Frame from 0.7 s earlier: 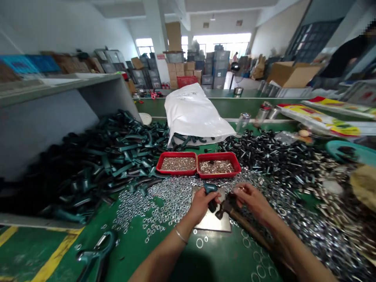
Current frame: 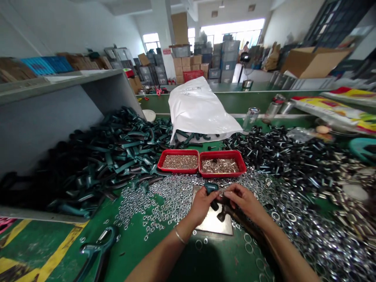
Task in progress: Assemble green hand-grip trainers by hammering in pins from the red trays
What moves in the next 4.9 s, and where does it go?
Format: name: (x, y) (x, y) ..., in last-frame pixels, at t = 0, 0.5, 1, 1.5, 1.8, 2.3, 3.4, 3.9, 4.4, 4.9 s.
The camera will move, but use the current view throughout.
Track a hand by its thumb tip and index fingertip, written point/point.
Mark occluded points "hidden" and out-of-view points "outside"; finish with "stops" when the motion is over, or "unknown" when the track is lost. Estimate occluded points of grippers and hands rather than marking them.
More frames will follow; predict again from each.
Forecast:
green grip handle with barrel head: (212, 194) (213, 196) (213, 196) (210, 190) (209, 190) (208, 192) (191, 195) (205, 195) (209, 199) (209, 202)
small steel coil spring: (223, 193) (224, 193) (224, 194) (231, 188) (229, 189) (219, 191) (190, 173) (199, 184) (203, 186) (204, 186)
left hand: (219, 191)/(218, 192) (221, 194)/(219, 194) (221, 194)/(219, 195) (215, 195)/(214, 184) (214, 194)/(213, 184) (214, 195)/(211, 186) (193, 179)/(194, 181) (206, 184)/(209, 187) (209, 188)/(211, 190) (206, 183)/(209, 187)
right hand: (225, 193)/(226, 194) (228, 190)/(230, 195) (228, 191)/(230, 197) (233, 188)/(234, 185) (228, 189)/(229, 187) (221, 191)/(223, 187) (202, 258)/(199, 259) (216, 189)/(214, 191) (214, 203)/(211, 196) (280, 199)/(276, 197)

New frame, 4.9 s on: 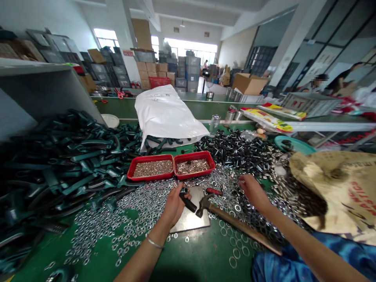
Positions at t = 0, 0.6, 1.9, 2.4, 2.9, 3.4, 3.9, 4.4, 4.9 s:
claw hammer with wooden handle: (235, 223) (235, 223) hidden hidden hidden hidden hidden (224, 219) (226, 215)
small steel coil spring: (181, 186) (181, 191) (184, 187) (179, 189) (182, 190) (178, 186) (186, 188) (192, 192) (197, 197)
left hand: (183, 183)/(186, 187) (183, 187)/(185, 191) (188, 189)/(188, 193) (184, 192)/(185, 195) (187, 189)/(189, 187) (184, 185)/(186, 188) (189, 189)/(189, 189) (203, 197)/(201, 192) (189, 167)/(191, 168)
right hand: (241, 185)/(238, 184) (262, 178)/(264, 182) (195, 196)/(196, 209) (188, 207)/(192, 210) (191, 196)/(189, 217) (189, 204)/(189, 195) (191, 204)/(197, 208) (217, 211)/(213, 212) (223, 215)/(226, 218)

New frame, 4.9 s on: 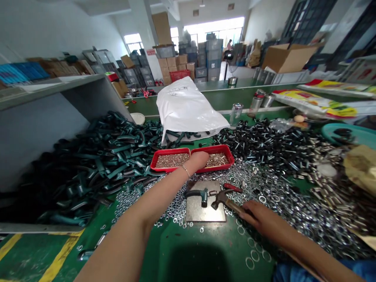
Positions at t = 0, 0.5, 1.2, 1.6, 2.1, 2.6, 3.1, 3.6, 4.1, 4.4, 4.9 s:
claw hammer with wooden handle: (244, 214) (252, 221) (246, 205) (244, 203) (234, 223) stops
green grip handle with barrel head: (199, 194) (203, 195) (204, 195) (203, 194) (211, 202) (211, 220) (211, 208) (222, 205) (221, 200) (221, 210) (206, 209)
green grip handle with hooked head: hidden hidden hidden hidden hidden (172, 140) (181, 156) (202, 199) (205, 196) (208, 199) (193, 206)
small steel coil spring: (213, 193) (213, 193) (213, 193) (213, 193) (224, 197) (227, 211) (219, 192) hidden hidden hidden hidden
left hand: (205, 161)/(207, 162) (204, 184)/(204, 184) (211, 203)/(206, 180) (209, 208)/(203, 177) (199, 179)/(198, 166) (177, 139)/(176, 137) (184, 159)/(180, 152) (204, 176)/(210, 181) (209, 178)/(212, 180) (210, 194)/(212, 188) (205, 187)/(203, 188)
right hand: (240, 213)/(243, 217) (245, 211)/(244, 220) (239, 204)/(236, 204) (232, 197)/(230, 197) (221, 201)/(217, 196) (222, 203)/(218, 204) (217, 186)/(213, 192) (217, 178)/(220, 185) (218, 181)/(221, 189) (216, 195)/(212, 199) (213, 179)/(212, 178)

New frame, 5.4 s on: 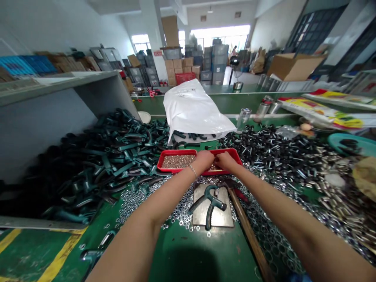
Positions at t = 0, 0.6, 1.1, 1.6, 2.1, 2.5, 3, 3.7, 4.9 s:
claw hammer with wooden handle: (244, 222) (244, 222) (244, 222) (244, 222) (244, 228) (254, 209) (290, 221) (276, 206) (276, 206)
green grip handle with hooked head: (201, 199) (201, 199) (201, 199) (201, 199) (204, 197) (203, 195) (225, 208) stops
left hand: (211, 159)/(211, 160) (209, 161)/(210, 163) (214, 162)/(214, 161) (209, 192)/(207, 195) (210, 193)/(208, 194) (221, 220)/(215, 203) (204, 196)/(200, 181) (172, 160)/(174, 161) (217, 203)/(217, 200)
right hand: (215, 162)/(215, 162) (215, 158)/(214, 159) (224, 187)/(223, 188) (218, 184)/(219, 187) (231, 198)/(235, 194) (238, 196)/(241, 196) (260, 188)/(256, 186) (186, 163)/(186, 164) (226, 199)/(226, 203)

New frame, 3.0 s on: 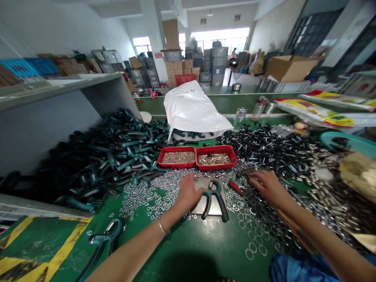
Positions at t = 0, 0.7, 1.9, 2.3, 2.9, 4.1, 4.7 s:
claw hammer with wooden handle: (277, 205) (267, 194) (267, 194) (267, 194) (263, 193) (246, 206) (252, 208)
left hand: (202, 186)/(198, 173) (172, 155)/(174, 157) (213, 193)/(213, 191) (198, 177)/(201, 175) (174, 157)/(174, 156) (208, 180)/(209, 179) (210, 177)/(211, 180)
right hand: (253, 178)/(250, 177) (185, 158)/(186, 159) (221, 188)/(221, 191) (215, 189)/(213, 191) (253, 192)/(253, 190) (244, 205)/(246, 218) (247, 205)/(245, 215)

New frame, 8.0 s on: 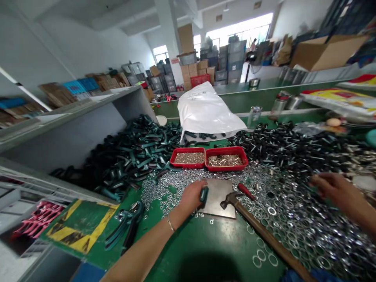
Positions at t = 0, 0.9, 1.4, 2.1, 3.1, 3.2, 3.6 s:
green grip handle with barrel head: (203, 196) (204, 171) (206, 174) (213, 175) (222, 185) (223, 188) (210, 176)
small steel coil spring: hidden (219, 171) (221, 171) (225, 168) (227, 169) (227, 170) (204, 162)
left hand: (201, 193)/(206, 185) (215, 167)/(216, 166) (217, 171)/(218, 171) (218, 178)/(218, 169) (224, 185)/(225, 176) (228, 189)/(230, 180) (211, 164)/(214, 168)

